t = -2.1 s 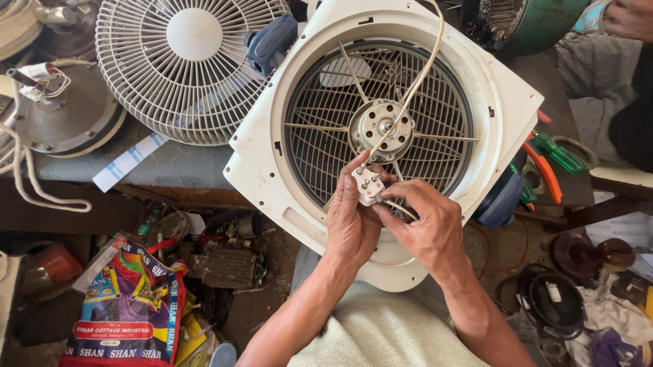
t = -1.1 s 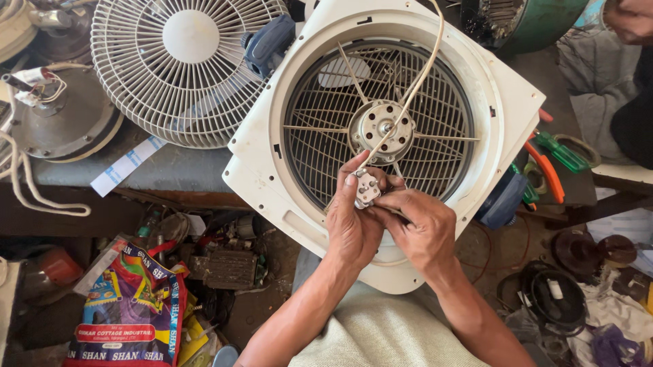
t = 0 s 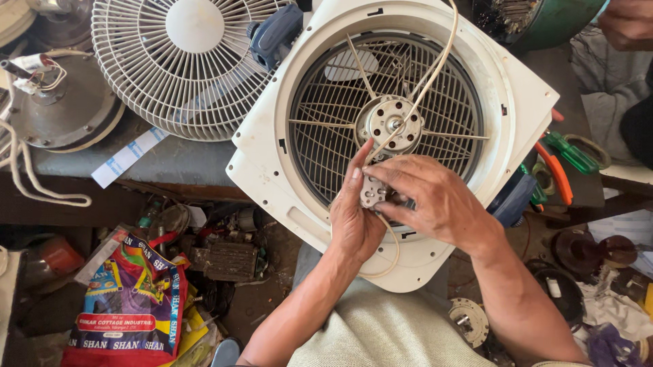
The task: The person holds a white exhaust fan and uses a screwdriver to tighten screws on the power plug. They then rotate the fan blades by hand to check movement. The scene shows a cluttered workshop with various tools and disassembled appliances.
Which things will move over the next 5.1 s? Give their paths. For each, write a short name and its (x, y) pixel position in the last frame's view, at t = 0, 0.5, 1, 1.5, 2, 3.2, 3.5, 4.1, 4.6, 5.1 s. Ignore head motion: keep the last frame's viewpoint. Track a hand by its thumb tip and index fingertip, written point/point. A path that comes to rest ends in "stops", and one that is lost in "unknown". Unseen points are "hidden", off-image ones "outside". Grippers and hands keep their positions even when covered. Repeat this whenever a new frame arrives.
white power plug with cord: (372, 191) (370, 188) (375, 187) (354, 190) (336, 192) (366, 186) stops
left hand: (355, 169)/(369, 141) (352, 166)/(361, 140) (367, 168)/(371, 138) (346, 172)/(356, 148) (327, 175)/(339, 152) (359, 168)/(370, 147) (362, 171)/(372, 147) (356, 171)/(360, 146) stops
right hand: (379, 211)/(370, 169) (372, 207)/(370, 170) (399, 222)/(404, 179) (577, 162)/(599, 139) (566, 167)/(577, 143) (563, 84)/(570, 76) (405, 181)/(410, 174) (370, 190)/(369, 178) (372, 189)/(370, 177) (374, 187)/(378, 179)

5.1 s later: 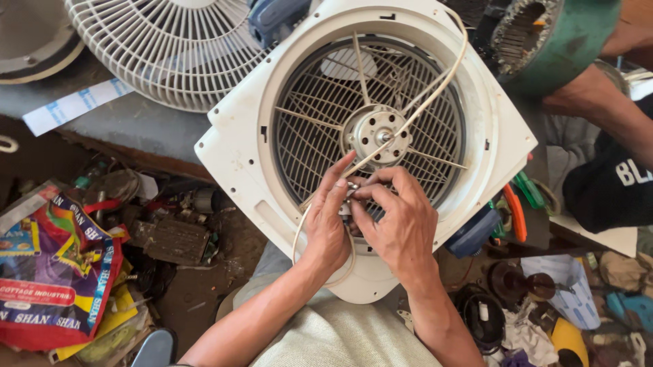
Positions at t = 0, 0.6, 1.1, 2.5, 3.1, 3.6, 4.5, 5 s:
green screwdriver with yellow-sleeved shaft: (523, 183) (523, 183) (526, 178) (458, 201) (445, 200) outside hidden hidden
long green-handled screwdriver: (499, 221) (499, 221) (499, 221) (499, 221) (499, 221) (499, 221) (499, 211) (605, 273)
right hand: (356, 203)/(362, 195) (368, 201)/(380, 181) (529, 192)/(542, 176) (451, 209)/(528, 182) (427, 203)/(465, 180) outside (492, 238)/(504, 202) (611, 283)/(630, 283)

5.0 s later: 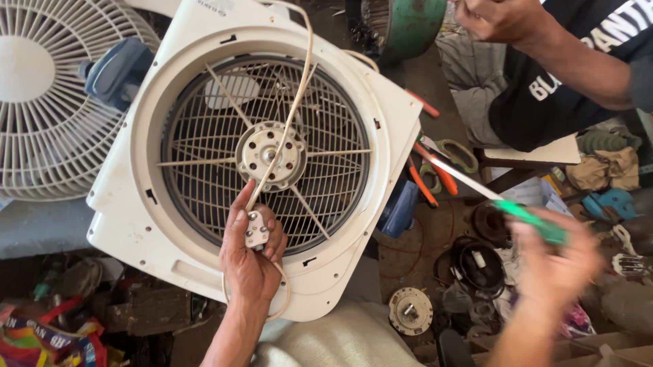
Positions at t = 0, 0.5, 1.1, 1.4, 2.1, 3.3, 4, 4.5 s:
long green-handled screwdriver: (515, 211) (504, 203) (425, 188) (421, 182) (442, 270) (388, 180) (371, 179) (371, 178)
right hand: (521, 220)/(535, 214) (512, 216)/(513, 200) (461, 182)/(453, 168) (457, 178)/(450, 166) (487, 263)/(479, 260) (416, 169)/(402, 128) (416, 171)/(403, 123) (411, 164)/(398, 123)

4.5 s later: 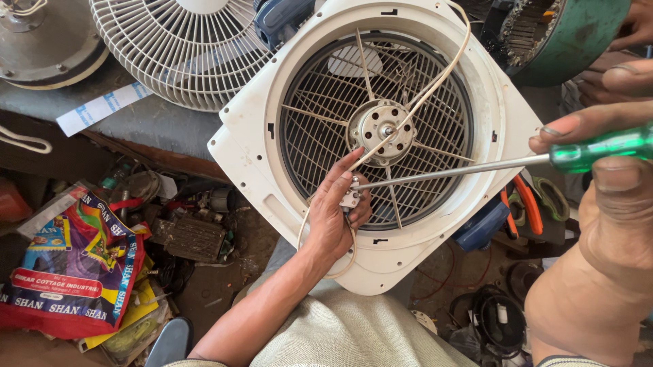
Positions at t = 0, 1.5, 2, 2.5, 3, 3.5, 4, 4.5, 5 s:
white power plug with cord: (351, 193) (350, 194) (349, 195) (350, 193) (350, 192) (350, 193) (351, 194) (357, 196) (317, 198)
long green-handled screwdriver: (567, 157) (541, 144) (544, 131) (544, 142) (542, 141) (542, 133) (550, 141) (570, 145) hidden
left hand: (348, 174)/(358, 151) (347, 173)/(359, 153) (346, 173)/(359, 152) (347, 174)/(360, 152) (347, 174)/(359, 151) (347, 174)/(359, 152) (347, 175)/(360, 151) (355, 177)/(363, 151) (313, 182)/(322, 146)
right hand: (612, 158)/(597, 116) (574, 146)/(572, 106) (558, 127)/(572, 85) (565, 135)/(551, 108) (541, 133)/(550, 119) (551, 137)/(547, 117) (577, 143)/(549, 118) (612, 141)/(614, 127) unknown

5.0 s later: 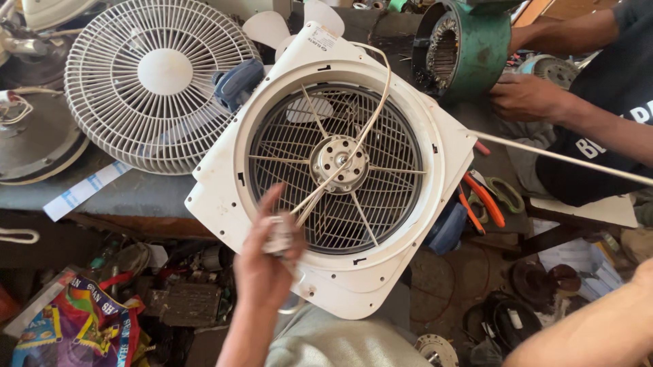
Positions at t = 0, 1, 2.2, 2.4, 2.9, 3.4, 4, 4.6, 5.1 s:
white exhaust fan: (338, 165) (336, 166) (337, 154) (332, 150) (277, 165) (205, 107) (199, 125) (242, 148) (305, 171)
white power plug with cord: (280, 234) (220, 256) (195, 266) (180, 279) (115, 303) (63, 265) hidden hidden (193, 280)
left hand: (272, 220)/(279, 188) (217, 242)/(208, 230) (211, 252)/(201, 227) (199, 266)/(188, 236) (126, 288)/(117, 266) (52, 235)/(51, 214) (181, 246)/(169, 228) (185, 265)/(173, 247) (199, 254)/(187, 238)

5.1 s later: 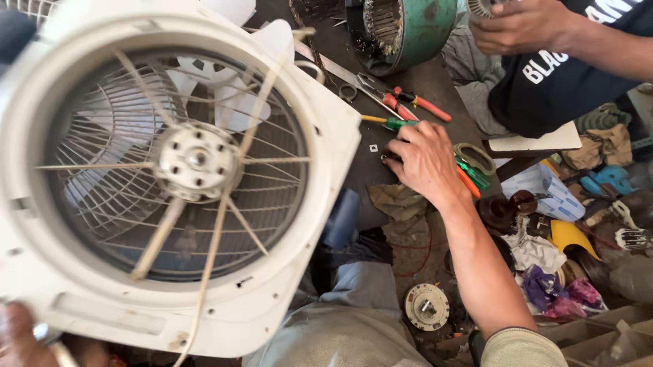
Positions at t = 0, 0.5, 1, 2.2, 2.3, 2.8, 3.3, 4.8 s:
white exhaust fan: (192, 163) (198, 162) (193, 169) (189, 171) (188, 171) (187, 172) (188, 173) (206, 167)
white power plug with cord: (36, 331) (47, 317) (59, 332) (65, 330) (65, 330) (65, 335) (68, 334) (87, 333)
small metal nut: (384, 158) (364, 141) hidden (185, 171) (188, 175) (181, 170) (172, 172) hidden
left hand: (30, 301)/(21, 282) (29, 292)/(16, 271) (43, 309)/(23, 288) (43, 313)/(24, 292) (43, 312)/(25, 291) (41, 315)/(26, 293) (44, 314)/(28, 293) (61, 314)/(53, 280)
right hand: (386, 162)/(389, 150) (369, 146)/(375, 133) (359, 145)/(360, 135) (200, 168)/(199, 163) (200, 171)/(198, 167) (196, 172)/(191, 161) (192, 177)/(172, 161) (379, 151)/(372, 146)

